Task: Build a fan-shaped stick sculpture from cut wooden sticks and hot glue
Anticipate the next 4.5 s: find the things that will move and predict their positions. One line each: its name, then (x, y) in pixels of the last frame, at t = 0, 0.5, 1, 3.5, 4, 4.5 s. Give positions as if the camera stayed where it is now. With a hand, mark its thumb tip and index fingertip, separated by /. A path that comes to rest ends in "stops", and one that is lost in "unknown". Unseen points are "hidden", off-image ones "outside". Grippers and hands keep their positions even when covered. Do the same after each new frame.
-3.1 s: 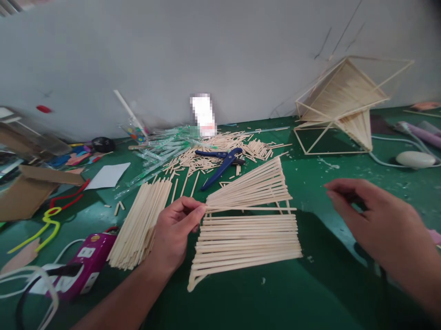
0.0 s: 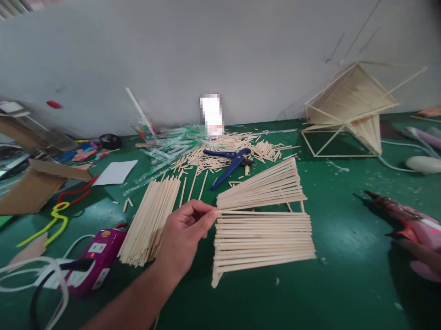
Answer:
left hand: (215, 213)/(213, 215) (215, 211)/(213, 213) (218, 213)/(216, 215) (220, 206)/(219, 211) (203, 205)/(206, 210) (215, 256)/(213, 222)

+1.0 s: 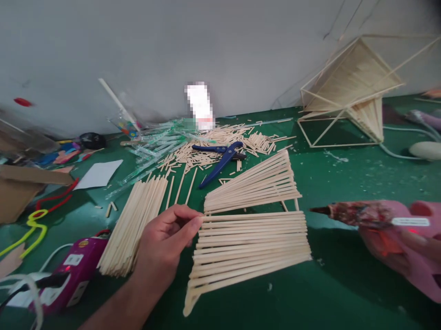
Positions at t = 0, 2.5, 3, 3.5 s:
pink hot glue gun: (403, 229) hidden hidden (151, 240)
left hand: (201, 219)/(199, 220) (203, 210)/(203, 215) (182, 210)/(186, 216) (185, 281)/(189, 234)

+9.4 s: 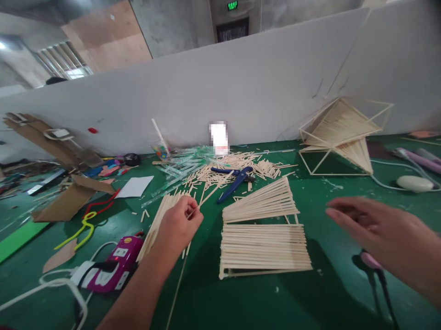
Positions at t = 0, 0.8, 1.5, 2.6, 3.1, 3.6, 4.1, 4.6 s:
left hand: (197, 211)/(196, 210) (225, 213)/(226, 214) stops

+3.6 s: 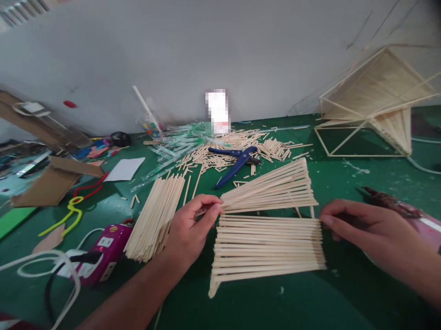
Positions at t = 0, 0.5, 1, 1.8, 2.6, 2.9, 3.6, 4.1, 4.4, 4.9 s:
thin wooden stick: (260, 192) (260, 191) (259, 192) hidden hidden hidden (263, 201) (261, 198) (265, 204) (270, 210)
left hand: (218, 205)/(221, 204) (217, 205)/(218, 203) (216, 205)/(218, 203) (217, 211)/(222, 209) (218, 212)/(223, 210) (218, 213)/(223, 210) (212, 207)/(217, 204) (208, 205)/(217, 204) (212, 206)/(220, 202) (221, 209)/(231, 205)
right hand: (322, 220)/(321, 225) (321, 219)/(317, 223) (319, 220)/(317, 227) (319, 220)/(319, 227) (330, 225)/(321, 222) (332, 224)/(323, 225) (326, 211)/(331, 211) (334, 206)/(344, 220) (332, 205)/(333, 206) (334, 208)/(345, 224)

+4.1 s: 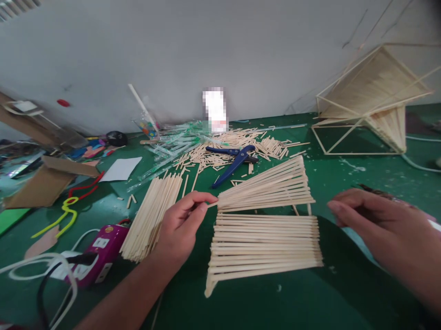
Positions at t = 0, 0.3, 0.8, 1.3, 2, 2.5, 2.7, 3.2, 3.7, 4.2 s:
thin wooden stick: (258, 196) (262, 203) (267, 209) stops
left hand: (205, 204)/(214, 203) (209, 205)/(217, 201) (218, 209)/(228, 204) (213, 211)/(226, 205) (208, 214)/(221, 211) (212, 216)/(222, 212) (212, 217)/(221, 212) stops
right hand: (331, 204)/(341, 217) (329, 203)/(329, 204) (330, 205)/(341, 221) (319, 214)/(314, 215) stops

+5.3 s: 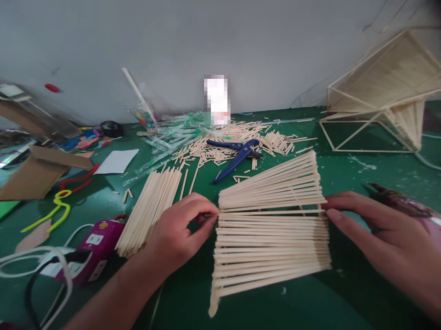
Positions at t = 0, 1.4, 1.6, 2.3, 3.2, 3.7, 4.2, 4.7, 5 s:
blue cutting shears: (241, 152) (241, 152) (241, 152) (241, 152) (228, 140) (215, 187) (230, 206) (232, 206) (234, 205)
thin wooden stick: (271, 212) (267, 215) (261, 211) (285, 222) (285, 226) (268, 219) (260, 221) (250, 218) (252, 216)
left hand: (214, 218)/(220, 219) (208, 215)/(215, 216) (201, 218)/(208, 222) (200, 233)/(210, 228) (218, 156)/(219, 130) (190, 210)/(191, 166) (205, 216)/(205, 172) (211, 217)/(207, 172) (211, 218)/(208, 173)

